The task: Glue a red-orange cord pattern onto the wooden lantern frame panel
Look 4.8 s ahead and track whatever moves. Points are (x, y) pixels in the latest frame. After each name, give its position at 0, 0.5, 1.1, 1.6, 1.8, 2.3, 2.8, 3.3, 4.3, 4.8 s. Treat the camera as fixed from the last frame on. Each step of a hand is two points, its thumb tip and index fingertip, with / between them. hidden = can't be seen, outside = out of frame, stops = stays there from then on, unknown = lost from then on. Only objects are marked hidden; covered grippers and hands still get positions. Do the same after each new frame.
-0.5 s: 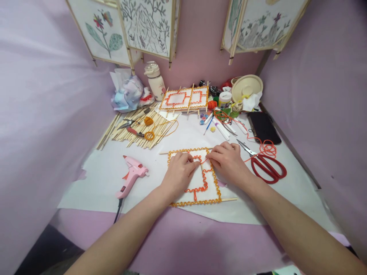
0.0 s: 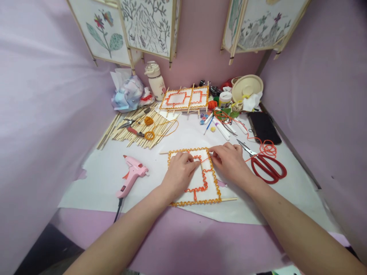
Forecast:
loose red-orange cord: (205, 160) (206, 159) (210, 159) (208, 159) (205, 161) (203, 162) (202, 163) (201, 165) stops
left hand: (198, 166)/(201, 165) (196, 167)/(199, 166) (209, 161)/(206, 164) (200, 167)/(200, 167) (198, 167)/(201, 166) (195, 167)/(199, 158) (194, 166)/(199, 166) (192, 165)/(195, 167) stops
right hand: (214, 155)/(209, 155) (212, 160)/(210, 158) (214, 158)/(207, 154) (217, 160)/(204, 156) (211, 163)/(199, 162) (208, 163)/(204, 163) (205, 162)/(204, 164) (205, 164)/(205, 166) (209, 163)/(206, 165) (208, 167)/(207, 168)

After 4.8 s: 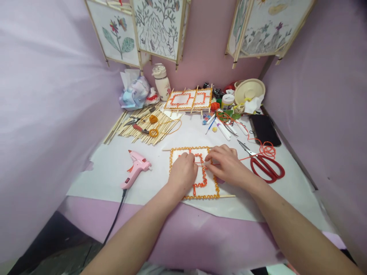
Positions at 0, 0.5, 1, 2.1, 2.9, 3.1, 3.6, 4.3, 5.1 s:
loose red-orange cord: (203, 163) (208, 162) (217, 156) (217, 159) (209, 163) (205, 165) (204, 164) (205, 162) (215, 158)
left hand: (192, 162)/(194, 164) (194, 162)/(196, 163) (195, 163)/(199, 155) (193, 164)/(202, 149) (193, 163)/(202, 155) (195, 164)/(203, 156) (194, 164)/(203, 158) (193, 163)/(199, 158) (192, 163)/(199, 158)
right hand: (208, 164)/(207, 165) (216, 158)/(215, 161) (227, 152)/(227, 156) (228, 153)/(227, 156) (217, 157)/(214, 157) (209, 165)/(208, 167) (208, 162)/(208, 166) (209, 161)/(209, 163) (224, 156)/(218, 151)

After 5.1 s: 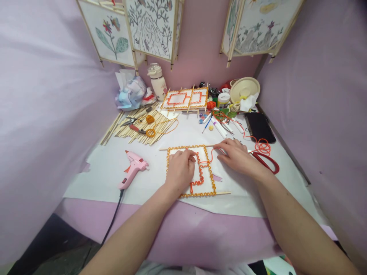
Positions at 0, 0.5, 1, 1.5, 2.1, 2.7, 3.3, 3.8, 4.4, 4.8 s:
loose red-orange cord: (211, 156) (208, 160) (202, 168) (199, 165) (199, 163) (200, 164) (200, 164) (200, 164) (201, 164) (213, 176)
left hand: (189, 162)/(195, 156) (196, 162)/(199, 161) (196, 168)/(199, 163) (190, 165)/(195, 166) (196, 165)/(199, 160) (196, 165)/(199, 167) stops
right hand: (220, 154)/(214, 149) (215, 157)/(215, 160) (209, 171)/(207, 175) (202, 164)/(200, 165) (202, 164)/(201, 166) (207, 165)/(201, 165) (206, 166)/(201, 167) (206, 165)/(201, 166) (207, 164)/(202, 165) (217, 153)/(212, 152)

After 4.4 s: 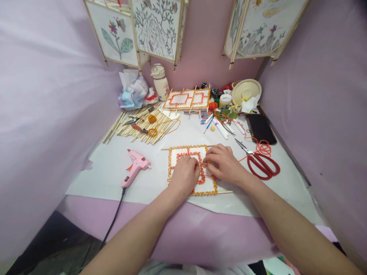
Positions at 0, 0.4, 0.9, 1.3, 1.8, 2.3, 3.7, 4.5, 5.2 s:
large red-handled scissors: (257, 161) (257, 161) (255, 161) (285, 193) (224, 231) (215, 210) (220, 230) (282, 179) (282, 179)
loose red-orange cord: (202, 163) (215, 176) (229, 168) (236, 166) (236, 167) (234, 167) (234, 170) (234, 172) (251, 158)
left hand: (197, 165)/(198, 168) (196, 165)/(198, 167) (196, 164)/(198, 168) (194, 164)/(197, 167) (194, 165)/(197, 168) (194, 165)/(197, 169) (195, 164)/(197, 167) (227, 198)/(231, 199) (243, 241)/(234, 230)
right hand: (208, 164)/(204, 165) (219, 153)/(214, 152) (259, 166)/(261, 166) (281, 195)/(290, 196) (219, 218)/(227, 227) (212, 191)/(210, 210) (208, 220)/(219, 229) (242, 189)/(239, 171) (210, 162)/(210, 162)

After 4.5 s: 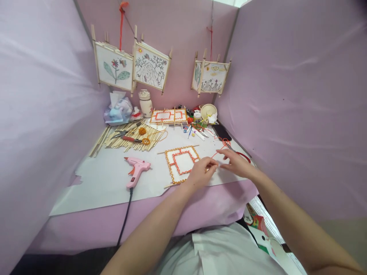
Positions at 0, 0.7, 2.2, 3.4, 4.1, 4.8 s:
loose red-orange cord: (215, 155) (222, 144) (222, 144) (226, 143) stops
left hand: (215, 167)/(218, 167) (229, 191)/(224, 190) (233, 198)/(227, 198) (187, 165)/(191, 153) (188, 165)/(192, 155) (169, 151)/(171, 148)
right hand: (222, 165)/(217, 155) (199, 154)/(199, 154) (210, 162)/(209, 162) (201, 156)/(194, 149) (200, 156)/(193, 150) (211, 149)/(207, 145)

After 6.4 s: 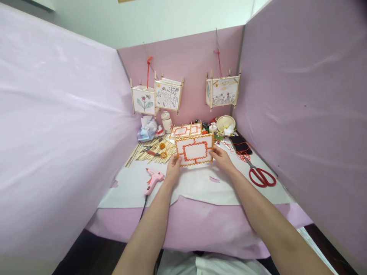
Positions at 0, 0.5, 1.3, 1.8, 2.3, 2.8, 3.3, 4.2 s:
wooden lantern panel with cord pattern: (195, 150) (192, 146) (187, 141) (183, 144) (183, 145) (194, 159) stops
left hand: (182, 157)/(181, 156) (187, 161)/(185, 157) (186, 159)/(185, 156) (184, 159)/(182, 156) (183, 159)/(182, 156) (189, 166)/(189, 163) (184, 169)/(179, 167) (188, 165)/(189, 160)
right hand: (210, 152)/(208, 149) (214, 150)/(216, 145) (190, 167)/(189, 172) (193, 182)/(200, 188) (298, 208)/(297, 213) (245, 170)/(243, 163) (209, 137)/(212, 140) (200, 133)/(201, 125)

